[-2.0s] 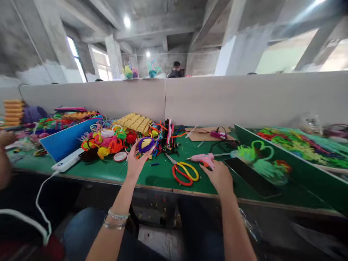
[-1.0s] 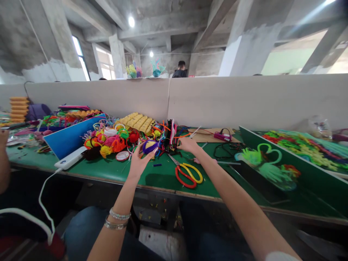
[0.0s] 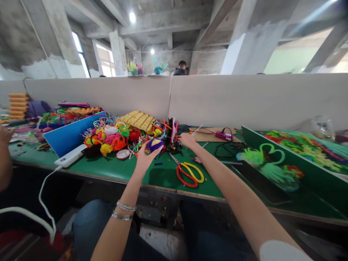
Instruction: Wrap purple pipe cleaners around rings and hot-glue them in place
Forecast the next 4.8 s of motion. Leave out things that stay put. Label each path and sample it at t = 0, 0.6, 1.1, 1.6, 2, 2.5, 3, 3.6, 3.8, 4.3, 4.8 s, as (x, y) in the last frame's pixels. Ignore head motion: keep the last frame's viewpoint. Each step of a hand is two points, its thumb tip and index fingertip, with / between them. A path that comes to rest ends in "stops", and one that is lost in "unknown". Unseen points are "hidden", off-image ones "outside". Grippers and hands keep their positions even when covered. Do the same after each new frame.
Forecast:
purple-wrapped ring with yellow center: (155, 145) (164, 140) (164, 141) (149, 142) (172, 172) (176, 170) (180, 173) (167, 153) (165, 152) stops
purple pipe cleaner: hidden hidden hidden (188, 150) (183, 158) (164, 190) (162, 192) (210, 197) (214, 201) (212, 202) (213, 190)
left hand: (160, 148)/(153, 141) (164, 139)/(165, 141) (164, 141)/(165, 140) (146, 139)/(158, 137) (168, 183)/(175, 163) (172, 178)/(176, 164) (179, 182)/(183, 168) (165, 152)/(169, 151) (161, 149)/(169, 153) stops
right hand: (179, 142)/(180, 138) (177, 143)/(173, 143) (187, 143)/(182, 142) (208, 136)/(204, 137) (195, 147)/(192, 150) (189, 154)/(186, 152) (191, 155)/(188, 152) (201, 155)/(198, 147) (199, 155)/(196, 149) (204, 155)/(197, 147) (199, 156)/(196, 147)

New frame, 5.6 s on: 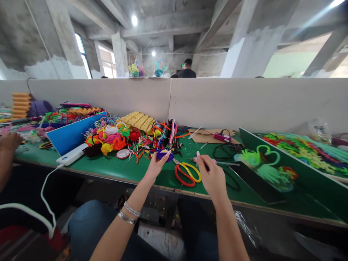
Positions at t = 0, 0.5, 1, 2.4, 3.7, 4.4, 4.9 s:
purple-wrapped ring with yellow center: (165, 155) (164, 155) (164, 155) (169, 165) (171, 167) (172, 171) (173, 170)
purple pipe cleaner: (213, 174) (236, 184) (227, 182) (209, 170) stops
left hand: (168, 154)/(165, 152) (162, 151)/(167, 155) (167, 153)/(166, 154) (174, 175)/(172, 158) (175, 176)/(173, 161) (177, 179)/(176, 166) (175, 177)/(176, 165)
right hand: (199, 157)/(196, 162) (204, 157)/(202, 160) (198, 158)/(197, 161) (178, 165)/(181, 169) stops

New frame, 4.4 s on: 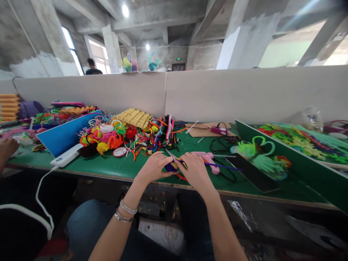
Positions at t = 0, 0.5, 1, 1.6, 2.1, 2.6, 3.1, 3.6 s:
purple-wrapped ring with yellow center: (171, 166) (171, 165) (171, 161) (173, 159) (172, 159) (171, 158) stops
purple pipe cleaner: (209, 164) (209, 163) (194, 161) (214, 163) (215, 165) (215, 168) (213, 171) hidden
left hand: (175, 173)/(174, 161) (174, 172)/(174, 160) (174, 169)/(171, 158) (175, 169)/(168, 165) (176, 169)/(168, 161) (175, 167)/(165, 160) (174, 166)/(163, 155) (174, 168)/(162, 154)
right hand: (177, 160)/(180, 164) (176, 161)/(180, 164) (181, 162)/(186, 163) (181, 162)/(186, 166) (184, 161)/(185, 163) stops

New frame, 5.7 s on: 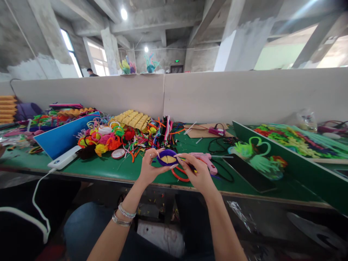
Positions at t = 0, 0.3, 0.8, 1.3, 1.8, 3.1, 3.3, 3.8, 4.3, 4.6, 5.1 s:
right hand: (180, 163)/(175, 156) (180, 163)/(175, 156) (180, 163)/(175, 156) (180, 162)/(175, 156) (180, 163)/(175, 156) (174, 163)/(175, 166) (173, 163)/(173, 165) (170, 163)/(171, 164) (171, 165)/(171, 170) (169, 168)/(170, 167) (171, 167)/(168, 169)

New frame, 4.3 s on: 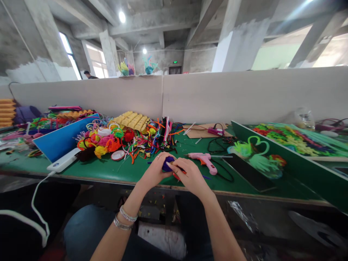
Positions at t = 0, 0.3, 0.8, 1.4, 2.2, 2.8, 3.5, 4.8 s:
purple-wrapped ring with yellow center: (169, 164) (168, 163) (169, 163) (161, 155) (156, 154) (167, 161) (163, 157) (156, 156)
pink hot glue gun: (204, 159) (204, 159) (204, 159) (204, 159) (204, 158) (204, 159) (194, 147) (187, 152)
purple pipe cleaner: (204, 176) (206, 176) (206, 177) (190, 143) (143, 132) (207, 172) (198, 141) (197, 163)
left hand: (173, 170)/(174, 159) (173, 170)/(173, 159) (172, 170)/(174, 158) (169, 159)/(167, 153) (152, 148)/(156, 148) (174, 167)/(170, 154) (173, 161)/(164, 150) (162, 158)/(156, 147)
right hand: (170, 165)/(171, 171) (169, 169)/(170, 168) (170, 168)/(168, 170) (216, 153)/(232, 140) (203, 162)/(213, 161) (201, 161)/(207, 163) (191, 156)/(198, 149) (184, 161)/(191, 154)

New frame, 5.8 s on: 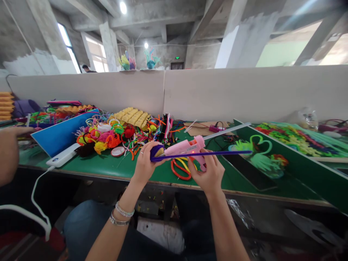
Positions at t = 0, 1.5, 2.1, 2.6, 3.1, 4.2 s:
pink hot glue gun: (190, 148) (192, 145) (194, 145) (195, 144) (196, 144) (202, 155)
purple pipe cleaner: (202, 154) (196, 131) (189, 127) (187, 127) (191, 133) (192, 130)
right hand: (190, 158)/(195, 151) (192, 155)/(198, 148) (194, 154)/(200, 148) (196, 154)/(201, 148) (197, 154)/(202, 147) (202, 159)/(208, 156)

